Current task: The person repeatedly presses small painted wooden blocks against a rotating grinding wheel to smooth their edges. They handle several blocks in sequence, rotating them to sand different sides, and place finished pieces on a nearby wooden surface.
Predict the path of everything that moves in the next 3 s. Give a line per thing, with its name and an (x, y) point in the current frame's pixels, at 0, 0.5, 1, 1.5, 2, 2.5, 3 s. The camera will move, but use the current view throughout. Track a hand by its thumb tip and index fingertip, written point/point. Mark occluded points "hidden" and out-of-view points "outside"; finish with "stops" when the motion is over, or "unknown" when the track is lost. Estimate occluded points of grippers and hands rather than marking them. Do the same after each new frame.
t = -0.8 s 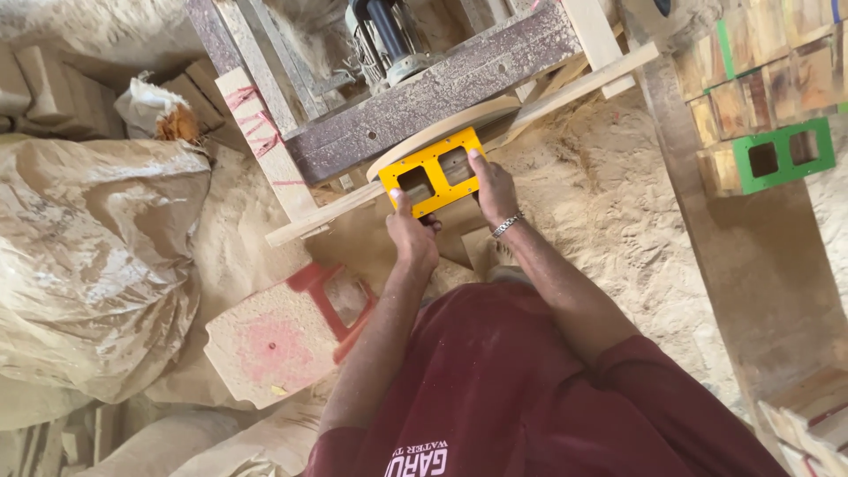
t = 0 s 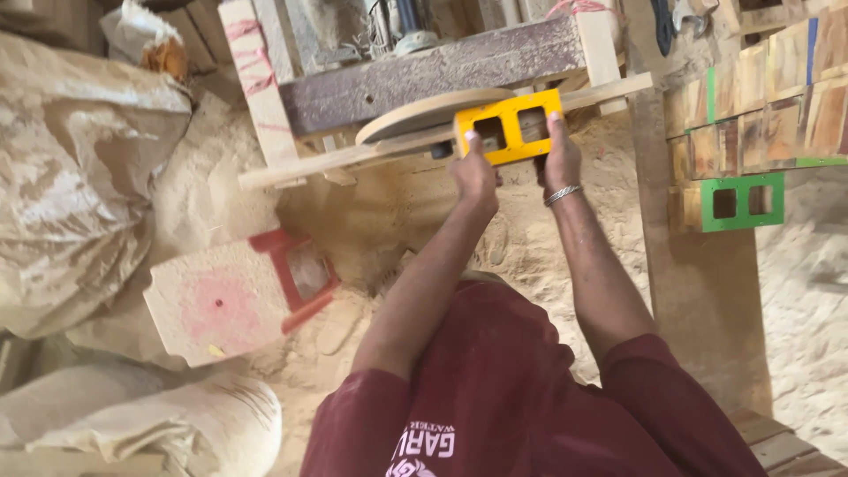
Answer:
yellow painted wooden block with two square holes: (510, 129) (522, 202) (444, 189) (408, 193) (439, 208) (498, 175) (528, 136)
left hand: (473, 133)/(477, 155) (485, 248)/(455, 195) (426, 185)/(432, 182) (389, 186)/(403, 193) (419, 200)/(428, 204) (481, 165)/(481, 170) (514, 129)/(506, 140)
right hand: (556, 114)/(538, 129) (553, 217)/(561, 172) (463, 175)/(443, 181) (424, 172)/(425, 197) (459, 191)/(448, 206) (521, 156)/(504, 166) (548, 125)/(532, 135)

